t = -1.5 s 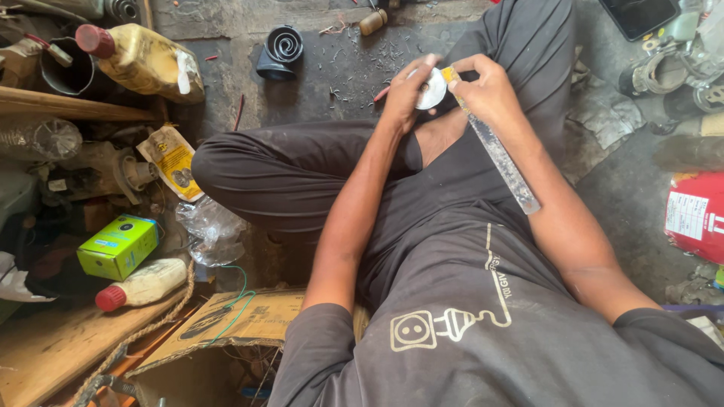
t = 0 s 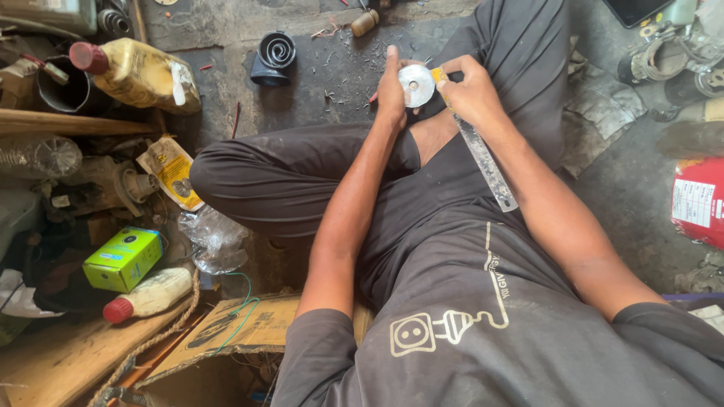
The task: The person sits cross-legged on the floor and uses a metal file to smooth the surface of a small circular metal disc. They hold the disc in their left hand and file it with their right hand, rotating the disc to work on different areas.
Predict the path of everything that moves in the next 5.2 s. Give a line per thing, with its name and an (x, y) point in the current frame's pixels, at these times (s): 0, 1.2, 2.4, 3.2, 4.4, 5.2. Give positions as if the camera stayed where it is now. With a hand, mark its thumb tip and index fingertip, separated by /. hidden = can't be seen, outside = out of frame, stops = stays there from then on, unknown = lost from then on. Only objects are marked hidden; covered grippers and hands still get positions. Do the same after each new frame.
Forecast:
round silver metal disc: (415, 86) (492, 106) (437, 77) stops
flat metal file blade with yellow tip: (475, 141) (571, 182) (504, 145) (498, 145) (502, 145) (500, 150)
left hand: (390, 50)/(423, 68) (462, 68)/(489, 69) (422, 47)/(442, 52) (423, 50)/(442, 54) stops
right hand: (442, 83)/(445, 71) (530, 102)/(523, 71) (462, 72)/(464, 64) (463, 71)/(467, 63) (465, 71)/(468, 62) (460, 75)/(465, 67)

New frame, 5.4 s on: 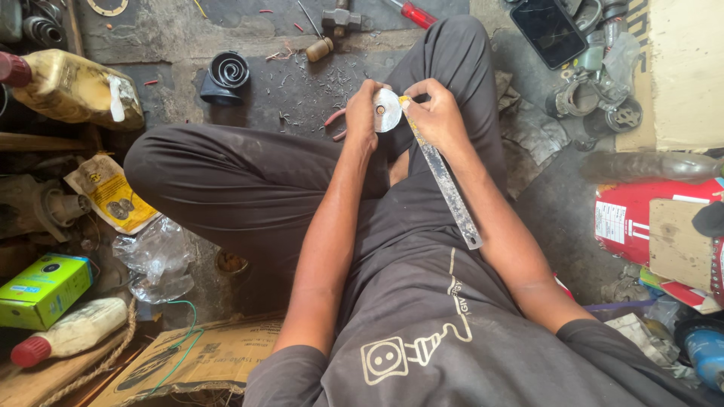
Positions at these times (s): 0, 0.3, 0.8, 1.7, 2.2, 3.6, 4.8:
round silver metal disc: (385, 110) (385, 113) (385, 108) (384, 111) (388, 114) (388, 111) (369, 85)
flat metal file blade with yellow tip: (439, 173) (440, 172) (451, 174) (447, 171) (448, 172) (453, 176) (440, 151)
left hand: (375, 85)/(389, 88) (378, 87)/(390, 90) (374, 83)/(388, 87) (378, 86)/(393, 90) (382, 86)/(395, 92) (383, 85)/(396, 90) (377, 75)/(364, 63)
right hand: (407, 106)/(411, 98) (408, 106)/(410, 97) (413, 104)/(415, 95) (408, 105)/(409, 98) (407, 106)/(409, 99) (412, 105)/(413, 99) (424, 85)/(419, 87)

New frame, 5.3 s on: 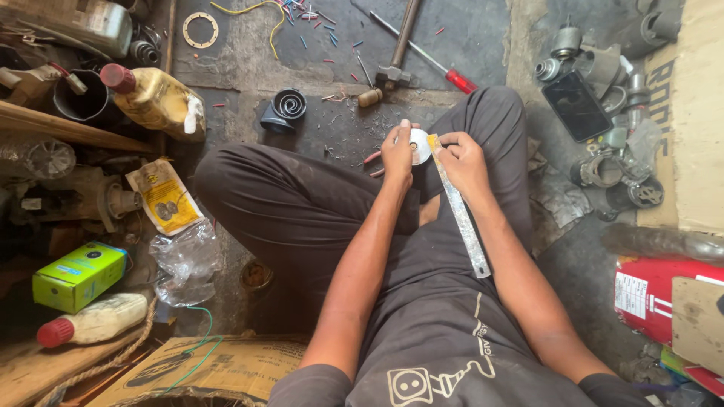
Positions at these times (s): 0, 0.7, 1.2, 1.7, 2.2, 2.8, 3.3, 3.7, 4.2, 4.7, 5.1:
right hand: (438, 150)/(438, 144) (437, 152)/(438, 137) (440, 152)/(442, 133) (441, 153)/(441, 137) (439, 156)/(439, 138) (439, 147)/(441, 129) (434, 151)/(436, 130) (436, 151)/(438, 130) (435, 151)/(437, 128) stops

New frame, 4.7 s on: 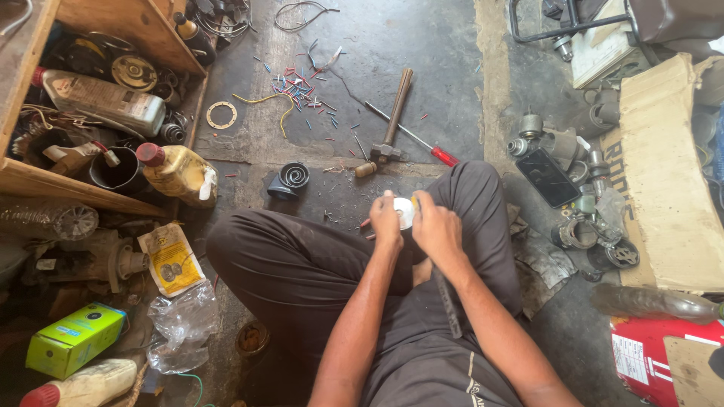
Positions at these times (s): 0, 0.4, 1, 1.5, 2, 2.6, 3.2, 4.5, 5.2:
flat metal file blade with yellow tip: (436, 269) (436, 269) (437, 264) (435, 271) (440, 282) (436, 278) (437, 279) (439, 276) (452, 274)
left hand: (386, 192)/(394, 198) (388, 192)/(394, 197) (401, 199)/(399, 201) (394, 195)/(390, 198) (390, 194)/(383, 196) (408, 199)/(390, 193) (405, 205)/(386, 195) (390, 195)/(395, 205) (373, 193)/(398, 205)
right hand: (416, 211)/(417, 192) (415, 209)/(416, 190) (416, 209)/(417, 192) (411, 215)/(411, 197) (411, 225)/(411, 211) (412, 222)/(413, 208) (411, 224)/(412, 209) (416, 220)/(416, 204) (417, 220)/(415, 205)

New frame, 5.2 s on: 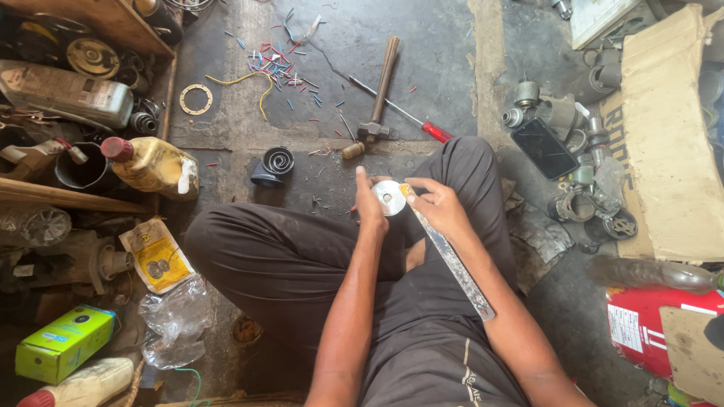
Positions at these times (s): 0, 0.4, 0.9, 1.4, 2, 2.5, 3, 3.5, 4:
round silver metal disc: (388, 198) (383, 189) (379, 186) (376, 186) (385, 184) (382, 184) (391, 193) (383, 188) (384, 188)
flat metal file blade with yellow tip: (447, 252) (448, 250) (435, 252) (427, 252) (417, 246) (417, 247) (418, 240) (416, 248) (416, 249)
left hand: (362, 171)/(389, 182) (371, 169)/(375, 168) (349, 166)/(376, 166) (340, 170)/(372, 168) (341, 171)/(382, 163) (338, 172)/(379, 163) (351, 175)/(387, 172) (343, 176)/(376, 171) (341, 177)/(376, 170)
right hand: (409, 198)/(406, 182) (418, 192)/(418, 175) (407, 201)/(406, 182) (392, 200)/(392, 185) (386, 201)/(384, 186) (387, 201)/(385, 184) (391, 196)/(390, 178) (387, 200)/(387, 182) (387, 201)/(386, 182)

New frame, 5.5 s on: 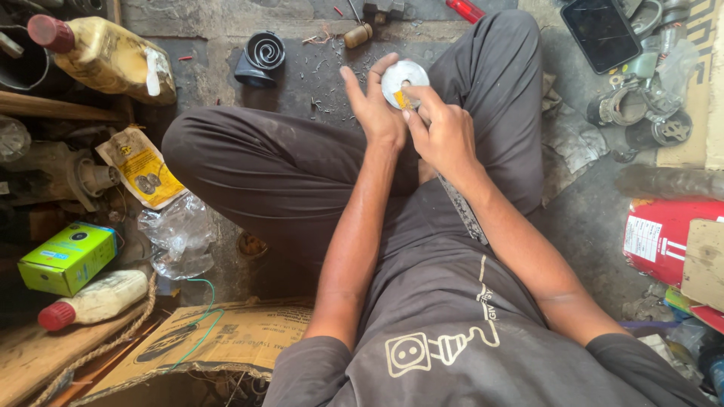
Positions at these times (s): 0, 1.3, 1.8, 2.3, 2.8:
round silver metal disc: (405, 85) (411, 83) (401, 71) (420, 76) (412, 81)
flat metal file blade with yellow tip: (441, 172) (442, 174) (470, 180) (487, 172) (477, 150)
left hand: (344, 77)/(395, 62) (345, 74)/(401, 59) (387, 72)/(387, 42) (396, 54)/(417, 47) (420, 61)/(404, 53)
right hand: (409, 109)/(409, 88) (409, 115)/(409, 96) (439, 114)/(437, 94) (450, 102)/(445, 82) (446, 102)/(440, 80)

